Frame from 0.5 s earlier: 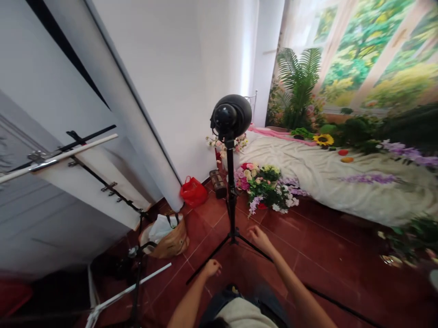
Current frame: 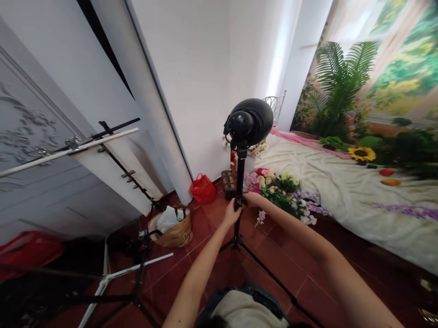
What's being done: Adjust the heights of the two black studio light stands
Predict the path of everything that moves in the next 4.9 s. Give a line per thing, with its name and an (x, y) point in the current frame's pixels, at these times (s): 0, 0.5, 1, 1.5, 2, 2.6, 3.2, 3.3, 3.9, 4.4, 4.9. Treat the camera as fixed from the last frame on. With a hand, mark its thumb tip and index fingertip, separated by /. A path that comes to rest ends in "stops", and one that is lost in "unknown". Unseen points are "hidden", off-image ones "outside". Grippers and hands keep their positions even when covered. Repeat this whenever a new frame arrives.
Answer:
black light stand with rounded lamp head: (240, 180) (238, 180) (237, 182) (238, 181) (238, 181) (239, 182) (240, 175) (240, 170) (241, 160) (238, 162) (238, 163)

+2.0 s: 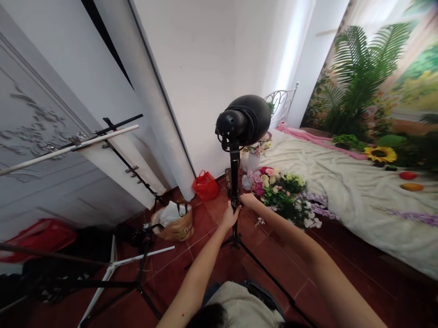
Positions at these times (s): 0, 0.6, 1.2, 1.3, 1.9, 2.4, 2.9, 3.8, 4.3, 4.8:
black light stand with rounded lamp head: (235, 181) (235, 182) (237, 176) (236, 171) (237, 161) stops
right hand: (244, 208)/(241, 204) (241, 216)/(244, 198) (228, 192)/(228, 197) (227, 186)/(228, 192) (224, 176)/(227, 183) (242, 198)/(241, 193) (243, 200)/(242, 206) (244, 201)/(241, 203) unknown

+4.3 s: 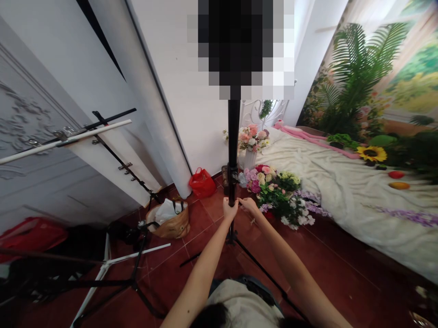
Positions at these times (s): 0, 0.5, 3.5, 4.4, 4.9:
black light stand with rounded lamp head: (233, 162) (232, 162) outside hidden hidden

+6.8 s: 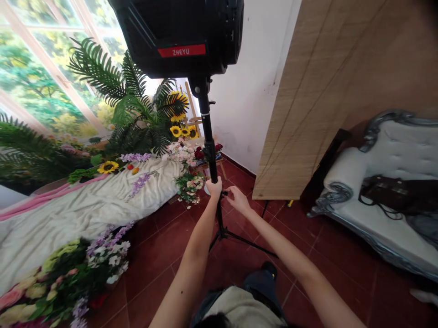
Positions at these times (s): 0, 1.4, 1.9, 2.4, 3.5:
black light stand with red-labeled ZHEYU lamp: (210, 149) (211, 152) (213, 170) (215, 176) (214, 176)
left hand: (218, 177)/(219, 182) (222, 187)/(219, 186) (222, 191)/(218, 187) (223, 192)/(219, 188) (220, 189)/(219, 188)
right hand: (227, 196)/(225, 191) (203, 161)/(208, 153) (207, 181)/(211, 175) (209, 186)/(213, 180) (225, 194)/(225, 194)

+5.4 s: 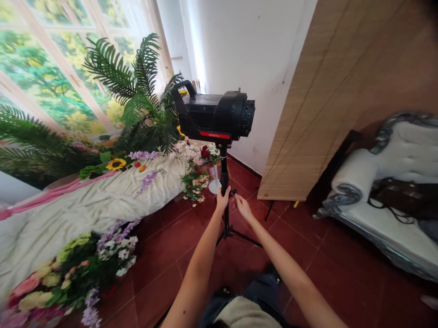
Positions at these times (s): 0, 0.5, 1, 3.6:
right hand: (236, 196)/(233, 202) (245, 266)/(242, 272) outside unknown

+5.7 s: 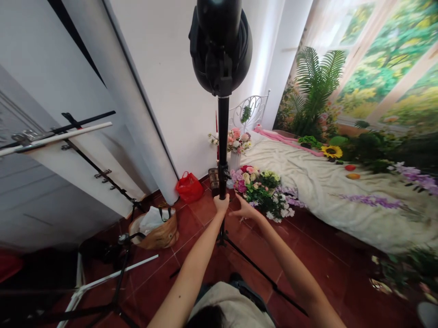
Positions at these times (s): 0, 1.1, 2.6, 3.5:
black light stand with rounded lamp head: (222, 160) (223, 174) (224, 183) (223, 181)

